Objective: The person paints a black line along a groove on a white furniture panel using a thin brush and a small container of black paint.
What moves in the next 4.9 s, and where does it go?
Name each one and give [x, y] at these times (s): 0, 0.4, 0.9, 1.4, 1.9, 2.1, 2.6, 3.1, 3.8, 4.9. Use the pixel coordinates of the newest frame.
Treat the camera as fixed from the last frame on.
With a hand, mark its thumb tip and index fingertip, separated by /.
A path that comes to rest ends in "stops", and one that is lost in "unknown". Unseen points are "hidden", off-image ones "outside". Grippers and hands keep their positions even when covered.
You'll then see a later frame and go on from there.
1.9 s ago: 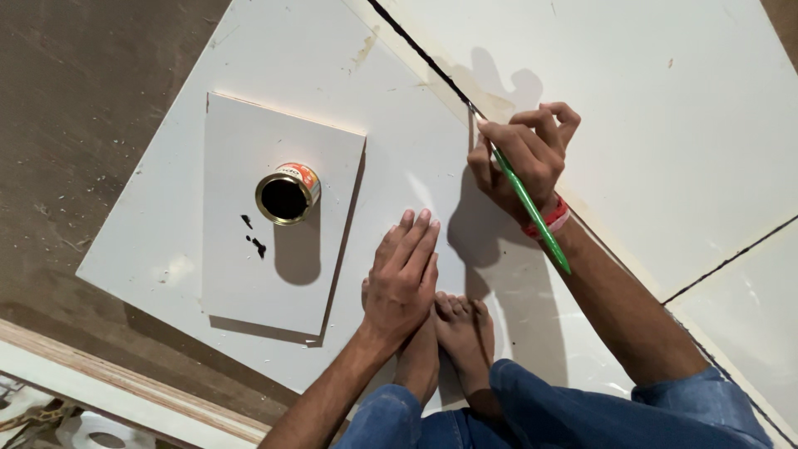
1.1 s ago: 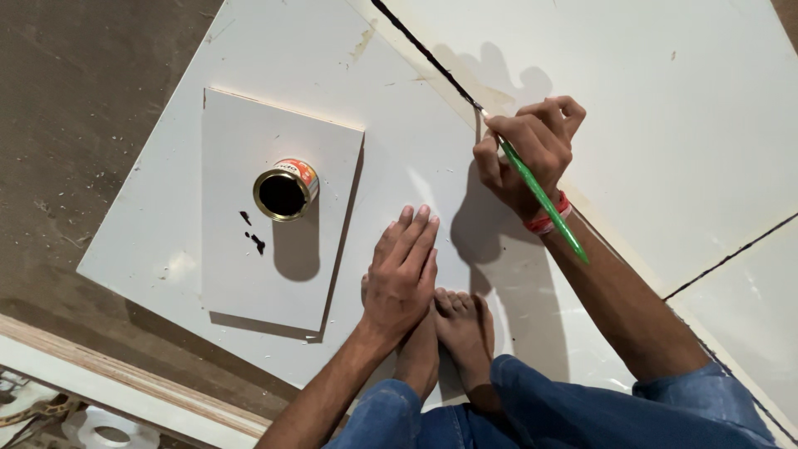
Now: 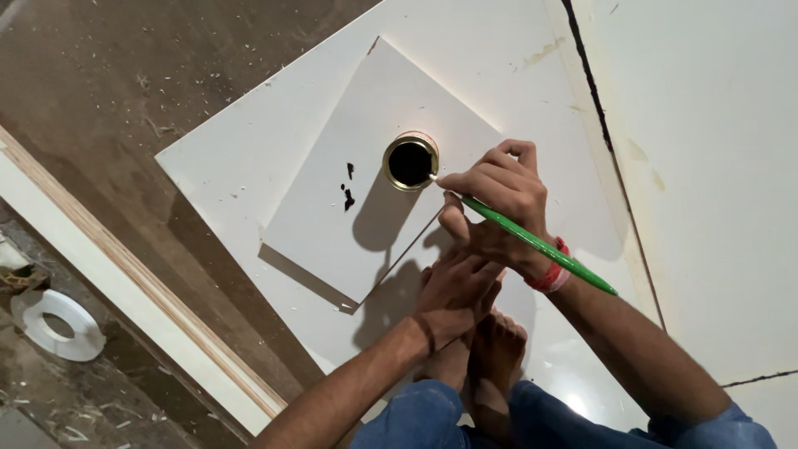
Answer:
thin green paintbrush: [522, 234] [513, 235] [548, 185] [757, 212] [733, 207] [724, 204] [724, 204] [727, 207] [721, 213] [672, 244]
left hand: [497, 283]/[506, 258] [500, 285]/[507, 261] [499, 272]/[502, 257] [504, 272]/[515, 242] stops
right hand: [449, 199]/[446, 186] [446, 202]/[443, 185] [475, 192]/[463, 185] [679, 169]/[664, 159] [647, 163]/[640, 155] [645, 163]/[639, 155] [647, 166]/[640, 160] [647, 170]/[642, 163] [646, 176]/[641, 170] [635, 184]/[637, 179]

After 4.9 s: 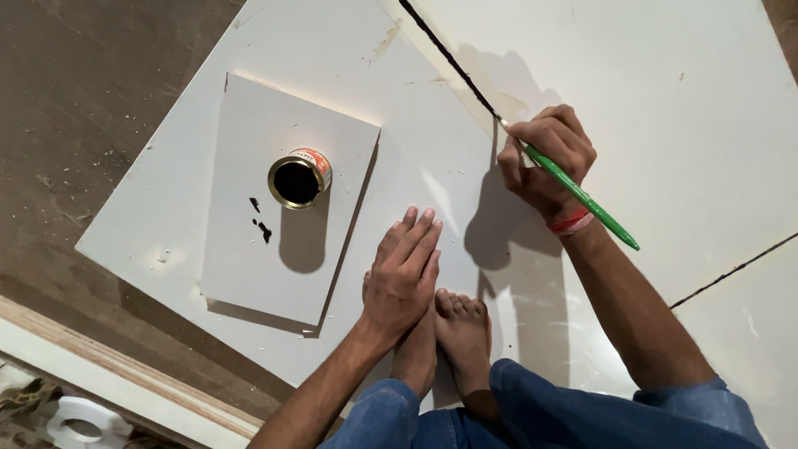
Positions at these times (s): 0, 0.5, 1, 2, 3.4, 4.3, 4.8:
thin green paintbrush: [567, 182] [554, 186] [556, 185] [600, 157] [620, 112] [433, 233] [407, 228]
left hand: [435, 254]/[436, 222] [435, 254]/[436, 223] [435, 255]/[436, 223] [435, 254]/[438, 222] [435, 252]/[437, 221] [422, 324]/[428, 288] [405, 321]/[414, 292]
right hand: [519, 135]/[516, 130] [514, 134]/[511, 131] [516, 137]/[512, 133] [532, 133]/[521, 125] [529, 121]/[522, 114] [367, 206]/[348, 204] [345, 201]/[328, 199]

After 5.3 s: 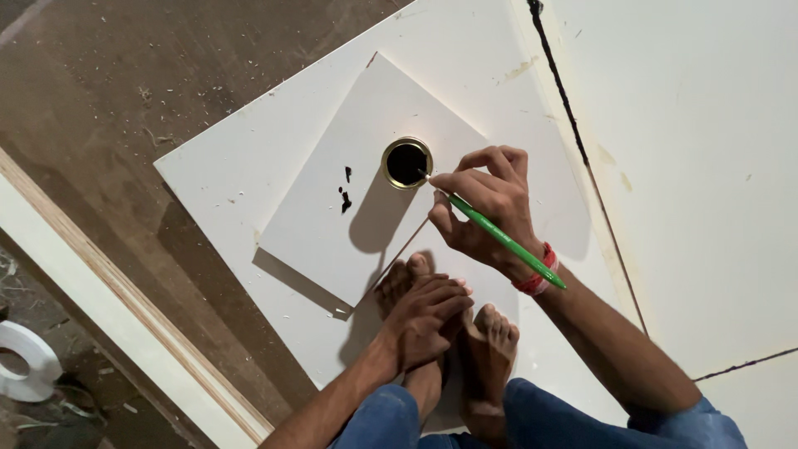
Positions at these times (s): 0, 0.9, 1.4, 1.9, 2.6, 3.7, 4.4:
thin green paintbrush: [493, 229] [500, 221] [587, 203] [689, 226] [676, 231] [679, 204] [669, 215]
left hand: [445, 325]/[468, 300] [459, 348]/[479, 335] [475, 339]/[485, 335] [484, 341]/[490, 328] stops
right hand: [443, 194]/[436, 186] [443, 195]/[438, 183] [551, 195]/[526, 193] [649, 205]/[627, 203] [620, 185]/[617, 177] [623, 167]/[619, 152] [612, 174]/[614, 160]

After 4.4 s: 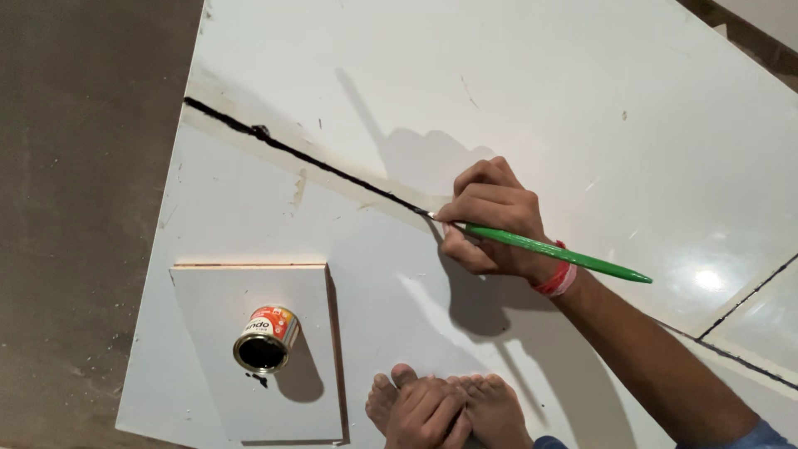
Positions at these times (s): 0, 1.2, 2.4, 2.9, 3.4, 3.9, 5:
thin green paintbrush: [537, 247] [506, 306] [519, 295] [553, 310] [362, 392] [362, 381] [470, 299]
left hand: [463, 409]/[461, 395] [463, 413]/[461, 398] [464, 410]/[462, 396] [460, 415]/[460, 400] [456, 425]/[458, 397] stops
right hand: [458, 231]/[448, 220] [454, 251]/[450, 248] [469, 254]/[463, 248] [479, 271]/[468, 267] [296, 383]/[281, 385] [296, 369]/[283, 372] [422, 297]/[408, 307]

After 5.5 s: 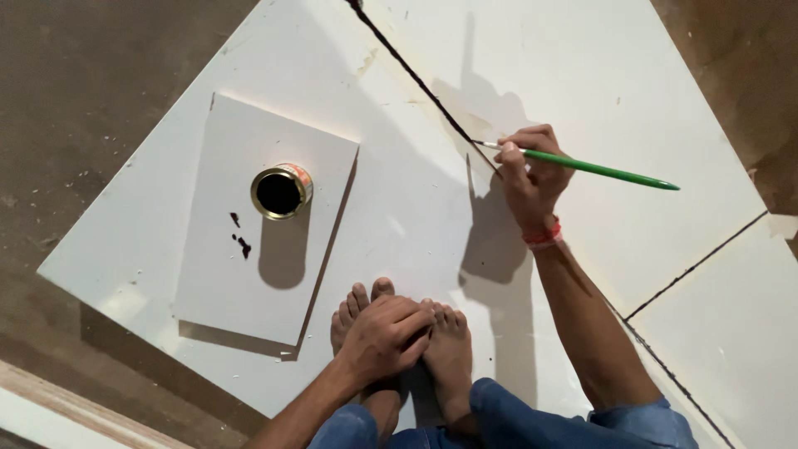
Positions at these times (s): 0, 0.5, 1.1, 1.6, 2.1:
thin green paintbrush: [576, 165] [566, 161] [556, 166] [562, 165] [548, 175]
right hand: [511, 143]/[504, 143] [501, 145]/[494, 143] stops

